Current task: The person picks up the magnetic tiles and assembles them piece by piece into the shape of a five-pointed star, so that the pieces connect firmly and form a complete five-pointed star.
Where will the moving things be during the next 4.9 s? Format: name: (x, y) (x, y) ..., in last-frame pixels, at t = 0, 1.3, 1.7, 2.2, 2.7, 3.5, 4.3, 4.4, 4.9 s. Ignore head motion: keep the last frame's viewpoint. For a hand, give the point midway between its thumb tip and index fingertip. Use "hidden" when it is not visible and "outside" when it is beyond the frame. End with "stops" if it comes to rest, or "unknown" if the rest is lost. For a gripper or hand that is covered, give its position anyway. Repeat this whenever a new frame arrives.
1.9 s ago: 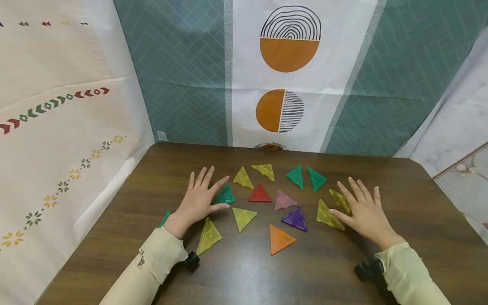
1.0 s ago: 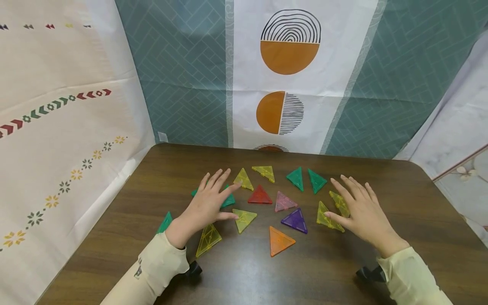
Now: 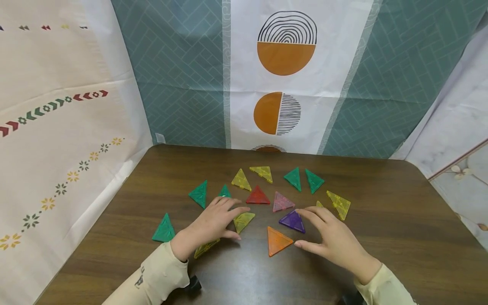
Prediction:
pale yellow equilateral triangle tile: (243, 220) (246, 225) (251, 229) (254, 231) stops
left hand: (243, 225) (246, 231) (251, 236) (254, 239) stops
right hand: (294, 227) (269, 246) (268, 246) (267, 246) (263, 246) (274, 234) (291, 223) stops

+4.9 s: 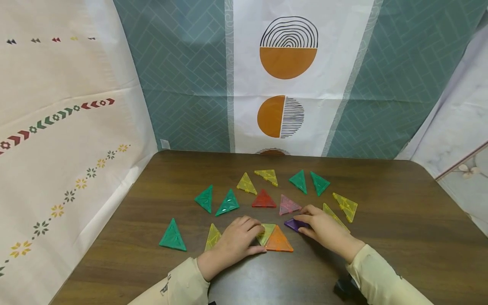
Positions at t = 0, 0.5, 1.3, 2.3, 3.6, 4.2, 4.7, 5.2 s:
purple triangle tile: (297, 225) (297, 229) (292, 233) stops
pink triangle tile: (287, 205) (287, 205) (287, 205) (287, 205) (286, 205) (286, 208) (287, 215) (288, 217)
right hand: (295, 225) (295, 228) (289, 234) (290, 213) (280, 207) (281, 209) (281, 215) (282, 217)

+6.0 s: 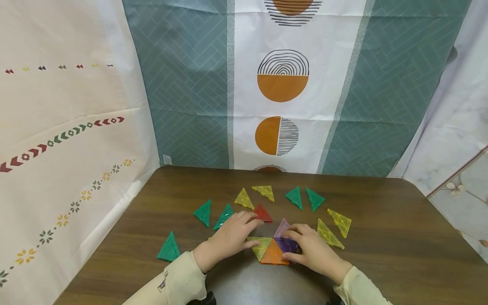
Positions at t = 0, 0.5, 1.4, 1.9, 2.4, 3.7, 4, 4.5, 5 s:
red triangle tile: (262, 214) (263, 215) (264, 217) (262, 223) (262, 228) hidden hidden (259, 228) (259, 228)
left hand: (260, 235) (263, 224) (263, 227) (262, 234) (262, 241) (277, 226) (287, 222) (308, 224) (323, 226)
right hand: (279, 246) (279, 248) (279, 247) (279, 247) (279, 247) (294, 233) (308, 223) (326, 217) (336, 218)

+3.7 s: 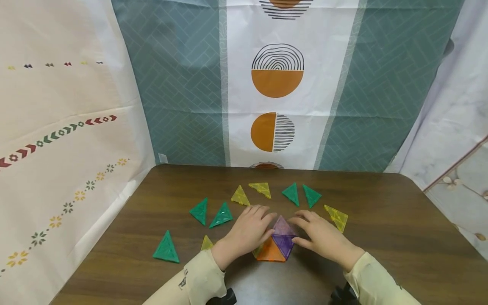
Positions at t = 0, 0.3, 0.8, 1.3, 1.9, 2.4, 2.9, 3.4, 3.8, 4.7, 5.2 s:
yellow right triangle tile: (321, 230) (321, 230) (321, 230) (321, 230) (327, 232) (326, 231) (322, 231) (321, 232) (318, 233) (315, 237) (316, 239)
yellow right triangle tile: (338, 217) (338, 217) (338, 217) (337, 216) (336, 216) (336, 216) (337, 218) (336, 222) (334, 225) (329, 232) (324, 232)
left hand: (273, 224) (283, 220) (304, 221) (319, 223) (327, 234) (326, 234) (323, 234) (319, 234) (316, 234) (313, 238) (312, 239)
right hand: (289, 230) (304, 220) (322, 214) (332, 214) (333, 220) (332, 221) (331, 221) (330, 225) (329, 227) (324, 233) (320, 235)

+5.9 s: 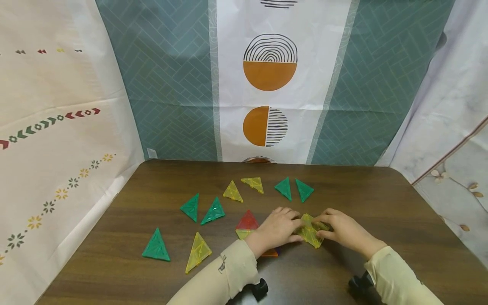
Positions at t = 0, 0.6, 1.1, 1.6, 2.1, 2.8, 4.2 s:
green right triangle tile: (284, 187) (284, 187) (284, 187) (287, 188) (288, 188) (288, 189) (286, 200)
green right triangle tile: (303, 190) (303, 190) (303, 190) (304, 189) (303, 189) (303, 189) (299, 199)
left hand: (303, 232) (292, 213) (288, 199) (290, 193) (290, 190) (288, 191) (286, 203)
right hand: (313, 228) (313, 216) (313, 201) (308, 190) (304, 191) (302, 195) (297, 206)

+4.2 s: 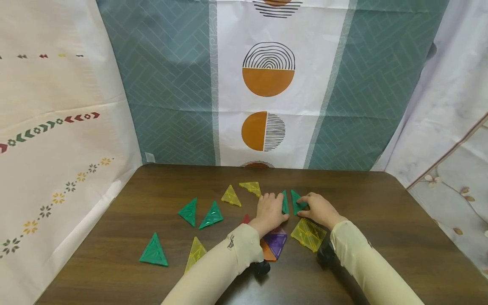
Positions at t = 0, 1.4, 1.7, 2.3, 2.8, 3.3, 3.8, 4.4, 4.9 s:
left hand: (284, 207) (284, 207) (281, 202) (261, 194) (245, 193) (238, 196) stops
right hand: (295, 210) (291, 212) (290, 205) (278, 191) (270, 186) (260, 184) (254, 187) (250, 189) (250, 191)

